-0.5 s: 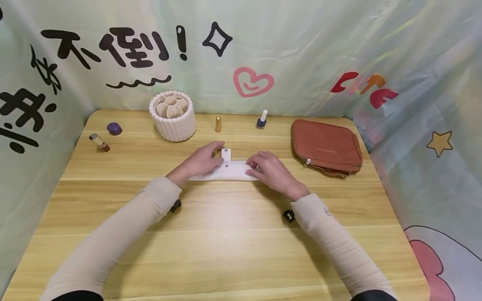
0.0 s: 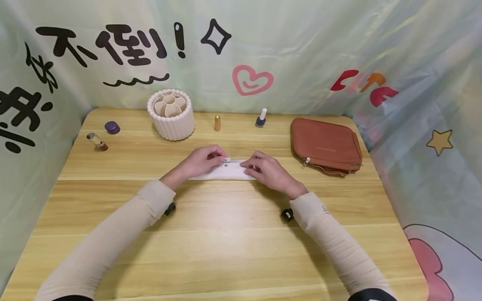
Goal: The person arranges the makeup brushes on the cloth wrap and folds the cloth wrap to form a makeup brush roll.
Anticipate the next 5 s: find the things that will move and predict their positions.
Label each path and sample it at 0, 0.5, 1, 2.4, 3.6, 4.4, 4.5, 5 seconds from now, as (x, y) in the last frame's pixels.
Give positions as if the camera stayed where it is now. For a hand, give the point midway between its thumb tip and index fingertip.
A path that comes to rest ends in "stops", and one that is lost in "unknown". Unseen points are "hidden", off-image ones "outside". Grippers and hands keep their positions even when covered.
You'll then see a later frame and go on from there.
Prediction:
left hand: (229, 158) (229, 163) (228, 166) (229, 168) (213, 175) (208, 164) (220, 167) (222, 176)
right hand: (246, 169) (246, 169) (246, 169) (246, 171) (239, 173) (255, 176) (246, 176) (239, 175)

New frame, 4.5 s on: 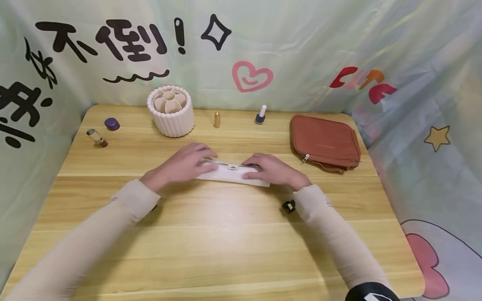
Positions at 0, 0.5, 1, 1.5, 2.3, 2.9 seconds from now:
left hand: (220, 164) (221, 173) (213, 172) (224, 179) (220, 174) (209, 173)
right hand: (246, 172) (239, 171) (257, 170) (240, 179) (242, 174) (257, 171)

